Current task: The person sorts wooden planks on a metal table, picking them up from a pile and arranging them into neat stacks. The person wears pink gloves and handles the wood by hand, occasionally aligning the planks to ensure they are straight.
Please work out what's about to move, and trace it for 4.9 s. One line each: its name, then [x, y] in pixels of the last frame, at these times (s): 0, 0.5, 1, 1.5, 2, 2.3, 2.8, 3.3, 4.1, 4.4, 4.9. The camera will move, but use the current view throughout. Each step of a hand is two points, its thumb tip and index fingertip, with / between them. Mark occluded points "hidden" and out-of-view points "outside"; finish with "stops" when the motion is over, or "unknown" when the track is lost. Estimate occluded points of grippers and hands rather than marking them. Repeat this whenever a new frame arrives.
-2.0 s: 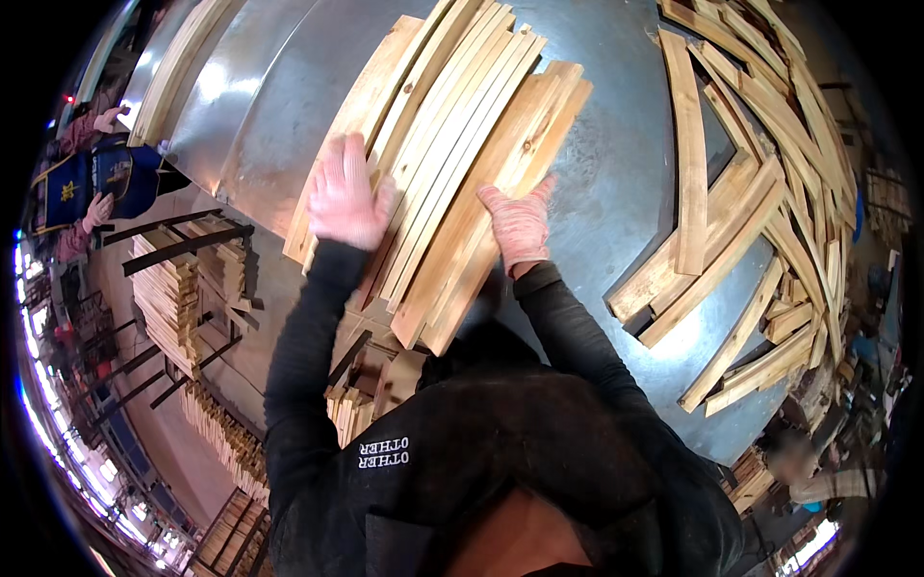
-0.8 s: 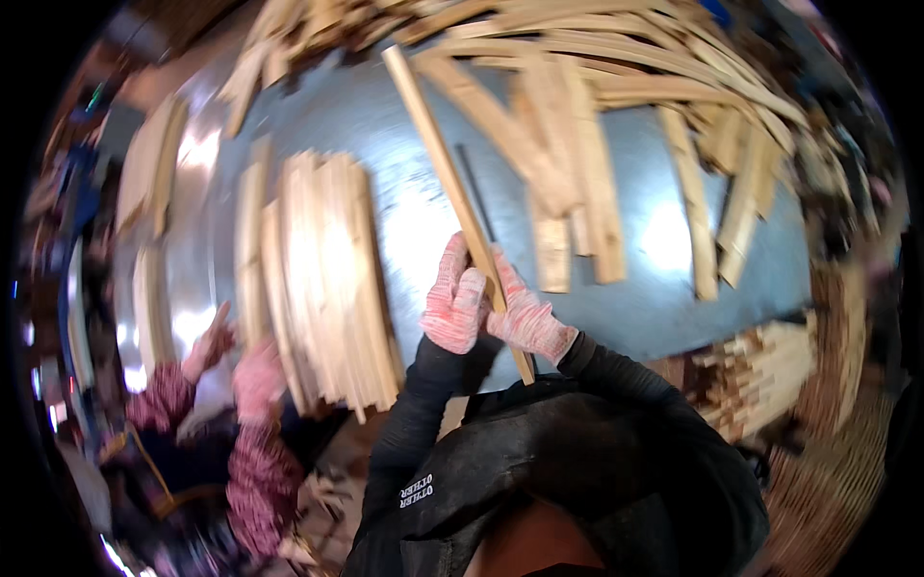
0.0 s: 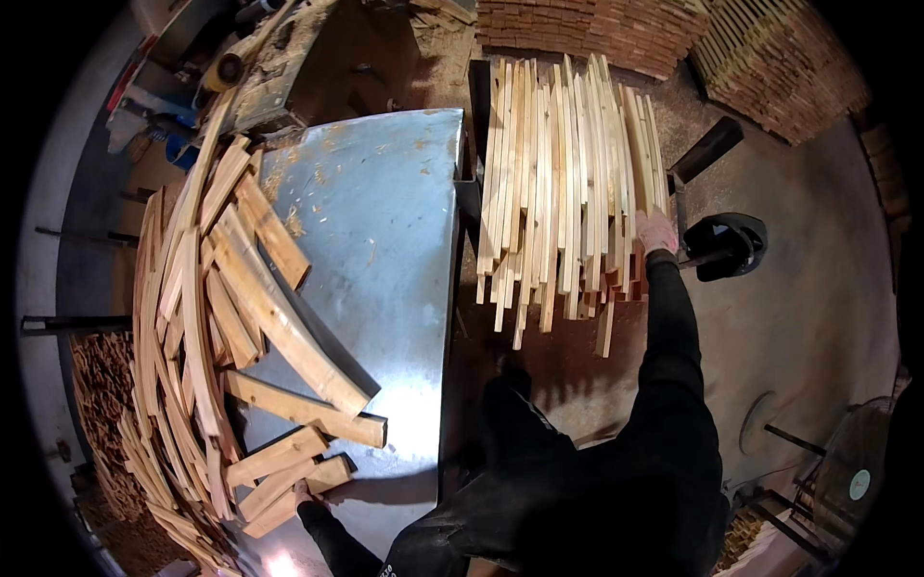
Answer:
tan wooden plank: [296, 495] [322, 455] [328, 506] [252, 464] [670, 163] [630, 181] hidden hidden hidden hidden hidden
narrow wooden plank: hidden hidden [292, 522] [281, 524] [280, 508] [280, 508] hidden hidden hidden hidden hidden
knotted tan wooden plank: [274, 456] [274, 456] [274, 456] [274, 456] [283, 437] [303, 482] [311, 488] [346, 485] [332, 494] [330, 435] [323, 427]
yellowish wooden plank: [306, 408] [306, 408] [306, 408] [306, 408] [306, 408] [306, 408] [306, 408] [306, 408] [263, 394] [287, 411] [304, 439]
long bark-edged wooden plank: [289, 317] [289, 317] [289, 317] [289, 317] [289, 317] [289, 317] [289, 317] [289, 317] [289, 317] [289, 317] [258, 332]
left hand: [297, 476]/[303, 473] [317, 475]/[316, 464] [340, 517]/[330, 512] [325, 520]/[340, 519] [304, 423]/[313, 416] [316, 470]/[321, 469] [319, 475]/[333, 475] [354, 475]/[365, 470] [349, 490]/[351, 489] [360, 464]/[359, 455] [340, 439]/[343, 437]
right hand: [642, 211]/[648, 209] [634, 195]/[637, 172] [367, 521]/[353, 486] [348, 550]/[343, 524] [657, 268]/[643, 246] [643, 195]/[653, 201] [666, 183]/[649, 182] [398, 370]/[382, 320] [279, 409]/[255, 370] [292, 415]/[292, 389] [308, 340]/[299, 280]

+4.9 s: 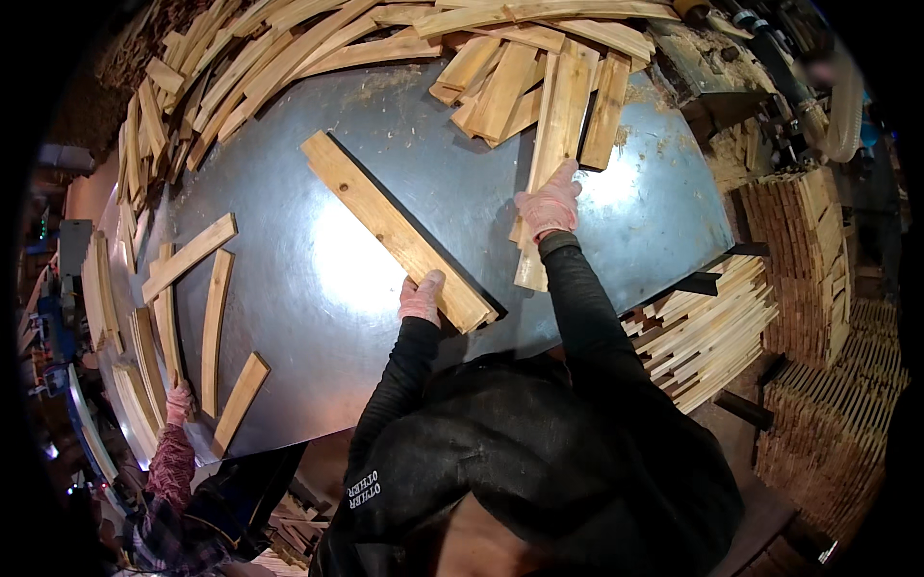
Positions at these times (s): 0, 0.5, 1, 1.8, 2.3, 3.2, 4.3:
knotted tan wooden plank: [394, 231] [379, 253] [334, 298] [284, 307] [283, 329] [257, 401] [209, 398]
yellowish wooden plank: [409, 235] [392, 261] [347, 284] [302, 297] [302, 322] hidden hidden
long bark-edged wooden plank: [553, 162] [548, 248] [371, 245] [334, 276] [340, 245] [281, 319] [320, 299]
long pale wooden plank: hidden [567, 237] [336, 266] [308, 290] [300, 311] [271, 403] [211, 388]
left hand: [435, 271]/[426, 267] [411, 297]/[404, 289] [392, 310]/[386, 308] [342, 321]/[314, 334] [330, 326]/[322, 327] [288, 400]/[292, 378] [279, 382]/[233, 378]
right hand: [525, 195]/[579, 165] [617, 361]/[592, 311] [429, 299]/[416, 245] [355, 312]/[366, 294] [348, 253]/[353, 248] [320, 358]/[320, 343] [379, 335]/[368, 289]

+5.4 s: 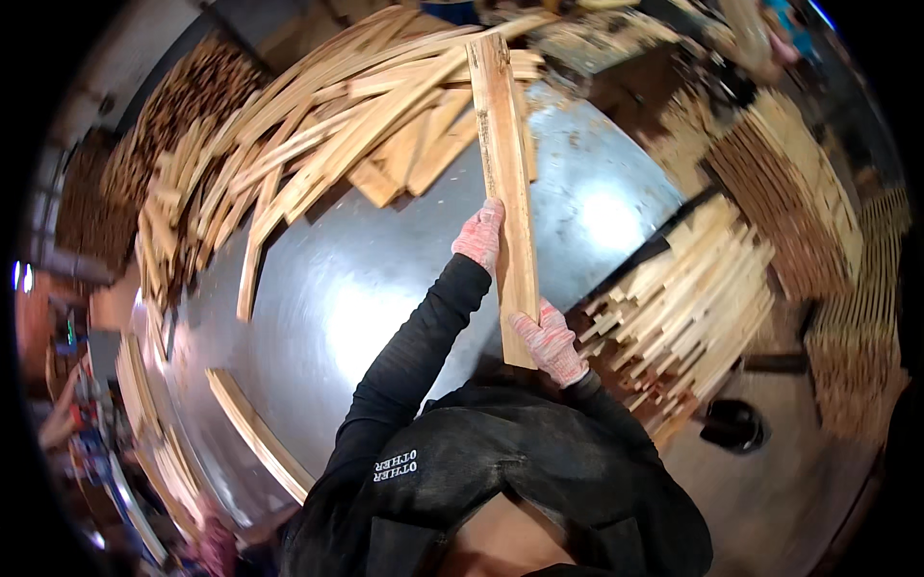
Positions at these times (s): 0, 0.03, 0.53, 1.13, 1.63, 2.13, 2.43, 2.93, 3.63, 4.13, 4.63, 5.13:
long bark-edged wooden plank: [504, 199] [524, 197] [741, 356] [718, 337] hidden hidden hidden hidden hidden hidden hidden hidden
long yellow knotted plank: [354, 137] [354, 137] [354, 137] [354, 137] [354, 137] [303, 244] [284, 278] [279, 366] [327, 380] [325, 384] [334, 378] [296, 421]
light brown wooden plank: hidden hidden hidden hidden [429, 63] [374, 116] [307, 173] [296, 247] [294, 370] [326, 382] [328, 364] [299, 417]
pale knotted wooden plank: hidden hidden hidden hidden [285, 224] [285, 224] [285, 224] [289, 253] [323, 298] [330, 326] [330, 384] [290, 425]
smooth yellow wooden plank: hidden hidden hidden hidden hidden hidden hidden hidden [256, 282] [256, 282] [299, 258] [288, 267]
grainy wooden plank: hidden hidden hidden hidden hidden hidden hidden [276, 225] [319, 275] stops
left hand: [497, 208]/[501, 211] [517, 210]/[518, 212] [509, 285]/[506, 290] [502, 291]/[496, 293] [396, 277]/[377, 267] [336, 324]/[315, 318] [347, 360]/[353, 358] [335, 381]/[342, 378] [359, 392]/[366, 381] [367, 390]/[366, 390] [365, 389]/[364, 392] [342, 448]/[318, 465]
right hand: [517, 317]/[515, 299] [533, 316]/[533, 298] [717, 372]/[718, 377] [699, 351]/[701, 350] [611, 256]/[614, 227] [391, 128]/[371, 101] [345, 160]/[331, 133] [342, 214]/[307, 182] [310, 378]/[310, 344] [362, 360]/[344, 316] [360, 273]/[369, 219] [414, 257]/[379, 214]

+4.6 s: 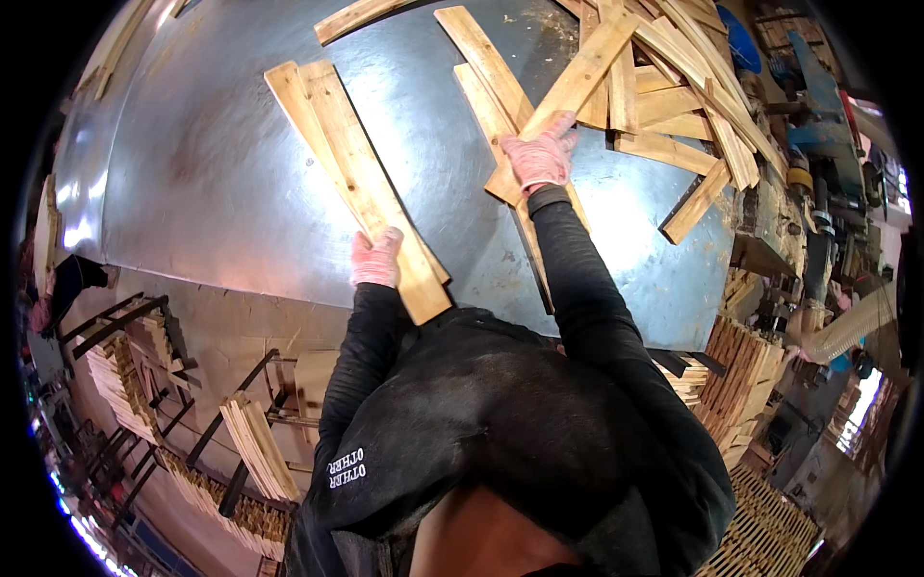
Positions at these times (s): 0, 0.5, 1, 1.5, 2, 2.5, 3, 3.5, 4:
long yellow knotted plank: [364, 188] [268, 189] [265, 200] stops
light brown wooden plank: [368, 166] [277, 188] [306, 200] [306, 200] [306, 200] [305, 203] [328, 130] [204, 161] [175, 193]
pale knotted wooden plank: [351, 188] [258, 189] [261, 202] stops
smooth yellow wooden plank: [566, 104] [532, 85] [494, 138] [426, 165] [193, 226] [204, 213] [192, 165] [187, 160] [159, 189]
grainy wooden plank: [505, 94] [505, 94] [505, 94] [422, 157] [195, 224] [207, 211] [193, 160] [181, 162] [153, 191]
reddish-grained wooden plank: hidden hidden hidden hidden hidden [517, 23] [517, 23] [517, 23] [456, 36]
left hand: [388, 230]/[379, 229] [299, 263]/[254, 260] [400, 242]/[378, 223] [451, 194]/[441, 192] [215, 210]/[196, 214] [232, 230]/[214, 235] [207, 233]/[191, 224] [206, 261]/[185, 243] [190, 268]/[165, 261]
right hand: [508, 136]/[574, 116] [569, 190]/[594, 131] [548, 144]/[577, 103] [448, 233]/[466, 196] [510, 223]/[531, 178] [307, 241]/[317, 173] [406, 165]/[390, 112] [191, 162]/[174, 170] [510, 47]/[489, 15]

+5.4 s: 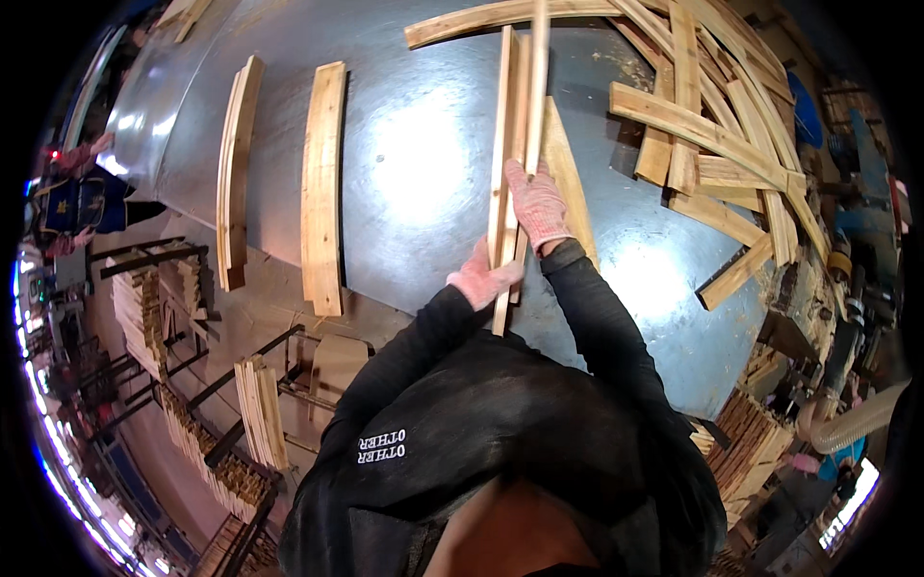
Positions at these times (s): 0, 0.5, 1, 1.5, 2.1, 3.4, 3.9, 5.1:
long yellow knotted plank: [322, 188] [322, 188] [355, 187] [382, 162] [369, 154] [360, 150] [358, 159] [346, 176]
pale knotted wooden plank: [325, 192] [325, 192] [350, 187] [375, 161] [362, 152] [352, 148] [351, 158] [338, 173]
reddish-grained wooden plank: [504, 173] [460, 175] [436, 180] [398, 156] [387, 152] [379, 148] [377, 157] [363, 181]
pale wooden plank: [536, 115] [471, 165] [447, 178] [412, 157] [405, 158] [401, 155] [390, 160] [375, 185]
streaked wooden plank: [703, 133] [703, 133] [703, 133] [567, 119] [642, 120] hidden hidden hidden
slim tan wooden plank: hidden hidden hidden hidden [557, 24] [478, 46] [415, 138] [400, 171]
left hand: [504, 264]/[490, 240] [486, 279]/[452, 240] [373, 267]/[360, 254] [412, 262]/[359, 221] [401, 260]/[343, 223] [394, 250]/[346, 209] [401, 260]/[352, 213] [280, 165]/[264, 165]
right hand: [513, 167]/[529, 168] [456, 222]/[490, 181] [424, 223]/[449, 200] [524, 132]/[579, 120] [444, 174]/[455, 142] [549, 72]/[555, 52] [463, 142]/[483, 106] [562, 126]/[567, 114]

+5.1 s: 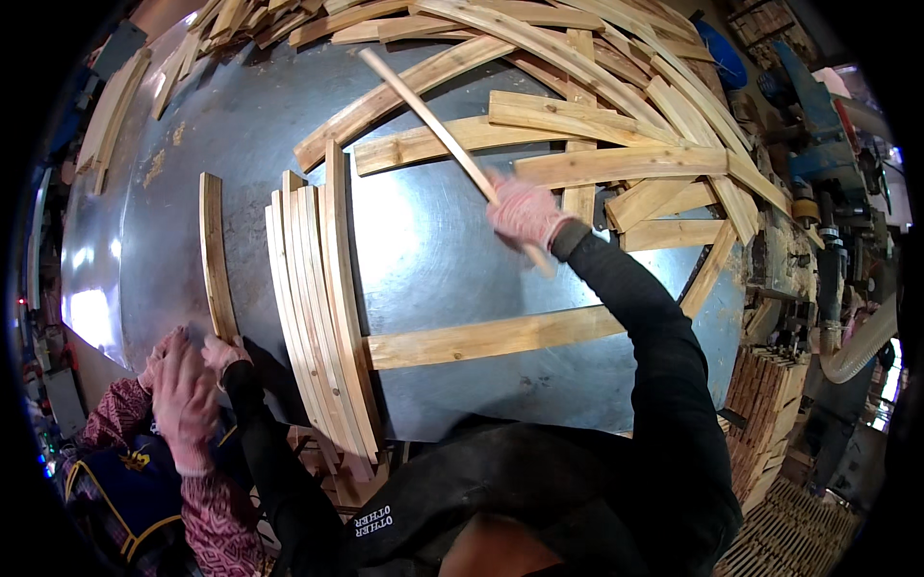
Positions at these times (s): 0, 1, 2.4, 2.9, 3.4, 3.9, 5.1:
plain yellow wooden plank: [494, 338] [494, 338] [494, 338] [490, 358] [391, 324] [315, 297] [295, 326]
brown wooden plank: [455, 156] [364, 254] [442, 313] [307, 340] [316, 327] [309, 308] [281, 332]
golden wooden plank: [621, 164] [511, 112] [446, 278] [299, 308] [318, 311] [312, 292] [289, 327]
pale yellow wooden plank: [455, 140] [455, 140] [455, 140] [469, 277] [386, 259] [329, 284] [304, 322]
tan grainy wooden plank: hidden hidden hidden [550, 185] [550, 185] [550, 185] [383, 238]
left hand: [230, 329]/[216, 330] [392, 349]/[374, 334] [454, 328]/[442, 311] [341, 367]/[321, 353] [348, 374]/[320, 372] [369, 367]/[316, 359] [409, 292]/[398, 292]
right hand: [489, 208]/[491, 189] [584, 158]/[583, 109] [455, 283]/[469, 251] [546, 340]/[537, 285] [398, 327]/[405, 275] [428, 312]/[413, 265] [583, 105]/[595, 59]

